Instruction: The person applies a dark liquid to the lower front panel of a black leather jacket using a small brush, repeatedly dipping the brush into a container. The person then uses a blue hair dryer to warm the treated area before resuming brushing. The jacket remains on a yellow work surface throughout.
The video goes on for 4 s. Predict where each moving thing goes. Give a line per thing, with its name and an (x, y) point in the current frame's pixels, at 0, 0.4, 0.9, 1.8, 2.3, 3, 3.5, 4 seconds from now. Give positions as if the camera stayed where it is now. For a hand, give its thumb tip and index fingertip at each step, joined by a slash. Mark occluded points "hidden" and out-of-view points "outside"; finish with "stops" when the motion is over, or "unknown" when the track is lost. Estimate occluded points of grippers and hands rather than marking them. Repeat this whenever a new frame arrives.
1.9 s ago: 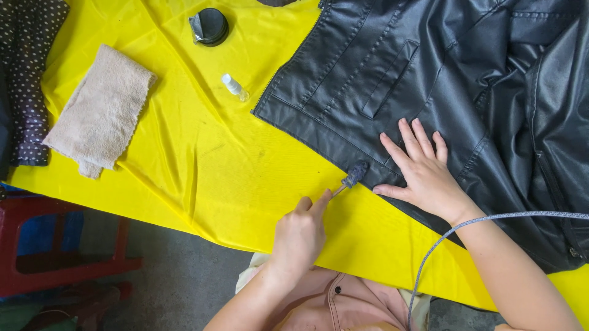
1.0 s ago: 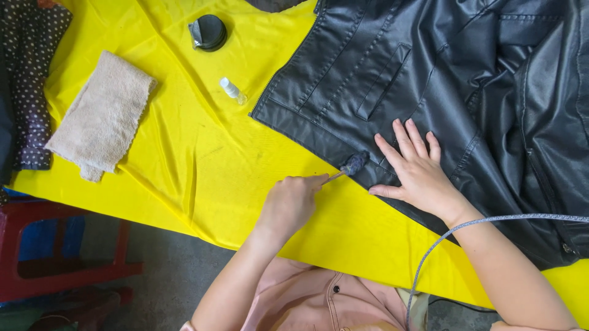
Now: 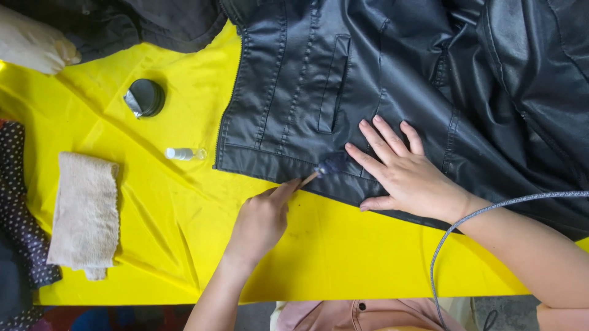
small wooden-handled brush with dark swab tip: (317, 174) (320, 184) (327, 189) (337, 204) (339, 210) (327, 216) (320, 207) (319, 210)
left hand: (283, 196)/(298, 188) (282, 209)/(300, 185) (291, 211)/(308, 191) (318, 230)/(321, 211) (309, 238)/(321, 218) (302, 246)/(313, 223) (301, 236)/(308, 214) (302, 243)/(305, 221)

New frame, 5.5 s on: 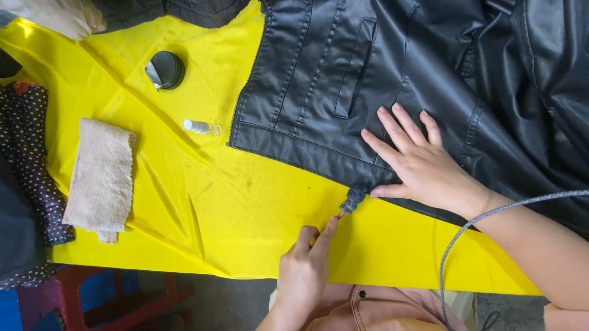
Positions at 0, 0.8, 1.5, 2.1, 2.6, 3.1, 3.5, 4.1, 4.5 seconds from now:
small wooden-handled brush with dark swab tip: (343, 212) (338, 185) (328, 175) (310, 160) (292, 153) (330, 181) (345, 193) (328, 162) (362, 158)
left hand: (311, 246)/(330, 220) (307, 223)/(327, 194) (306, 206)/(315, 181) (296, 186)/(307, 172) (283, 180)/(293, 164) (310, 203)/(317, 182) (323, 221)/(336, 205) (311, 194)/(322, 177) (335, 200)/(348, 165)
right hand: (373, 196)/(364, 134) (372, 196)/(365, 135) (374, 194)/(364, 135) (374, 194)/(361, 136) (387, 142)/(385, 126) (408, 131)/(402, 127) (409, 132)/(403, 129) (425, 125)/(415, 124) (412, 132)/(405, 124)

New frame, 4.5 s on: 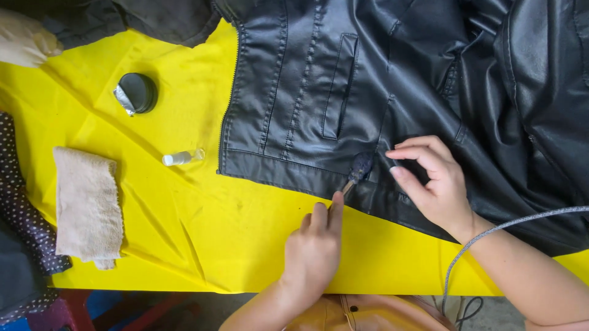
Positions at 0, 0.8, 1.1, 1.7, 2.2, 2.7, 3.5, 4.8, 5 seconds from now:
small wooden-handled brush with dark swab tip: (350, 185) (345, 174) (348, 165) (331, 151) (338, 161) (347, 174) (332, 155) (355, 196) (346, 157)
left hand: (325, 228)/(336, 194) (308, 198)/(330, 176) (313, 172)/(337, 173) (298, 175)/(316, 150) (304, 181)/(329, 161) (314, 206)/(336, 173) (306, 182)/(322, 156) (329, 225)/(347, 195) (324, 181)/(333, 160)
right hand: (397, 166)/(390, 156) (369, 200)/(371, 142) (369, 198)/(373, 141) (369, 202)/(374, 146) (366, 200)/(375, 136) (368, 200)/(388, 127) (366, 203)/(387, 125) (367, 205)/(381, 132) (367, 204)/(382, 131)

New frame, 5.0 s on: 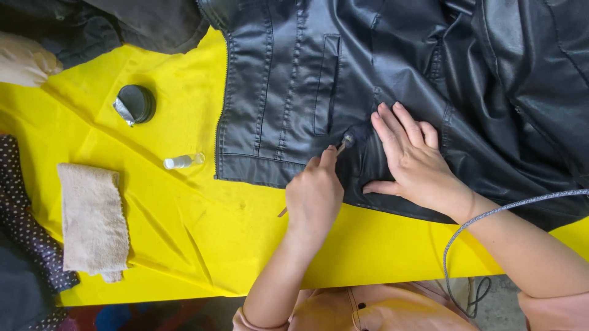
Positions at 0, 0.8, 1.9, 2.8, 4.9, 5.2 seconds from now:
small wooden-handled brush with dark swab tip: (342, 146) (332, 203) (295, 189) (232, 205) (207, 220) (207, 220)
blue hair dryer: hidden hidden hidden hidden outside (369, 204)
left hand: (324, 171)/(330, 150) (304, 234)/(323, 202) (280, 218)/(286, 192) (214, 230)/(210, 216) (198, 252)/(176, 249) (221, 273)/(205, 259)
right hand: (367, 190)/(374, 117) (367, 192)/(374, 116) (361, 198)/(370, 121) (360, 174)/(368, 120) outside (373, 255)/(399, 228)

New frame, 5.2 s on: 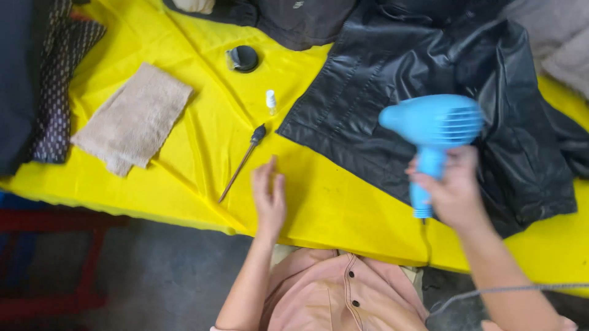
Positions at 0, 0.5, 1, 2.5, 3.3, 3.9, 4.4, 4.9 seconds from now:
blue hair dryer: (433, 134) (257, 172) (255, 164) (286, 176) (334, 181) (307, 163) (273, 154) (268, 153)
left hand: (279, 176)/(275, 158) (273, 192)/(277, 173) (273, 178)/(274, 176) (298, 197)/(292, 201) (345, 204)/(331, 208) (319, 184)/(317, 179) (291, 172)/(290, 168) (290, 174)/(289, 173)
right hand: (414, 180)/(445, 154) (283, 221)/(276, 188) (381, 154)/(383, 149) (357, 140)/(354, 136) (368, 133)/(355, 129) (366, 133)/(353, 131) stops

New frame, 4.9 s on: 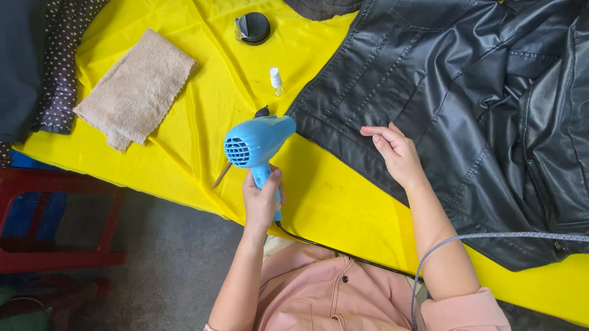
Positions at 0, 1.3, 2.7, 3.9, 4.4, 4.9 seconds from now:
blue hair dryer: (258, 147) (312, 166) (295, 165) (276, 154) (265, 151) (323, 182)
left hand: (279, 172)/(280, 170) (317, 194)/(312, 197) (314, 196)/(308, 203) (296, 183)/(293, 189) (283, 177)/(283, 180) (326, 212)/(319, 214)

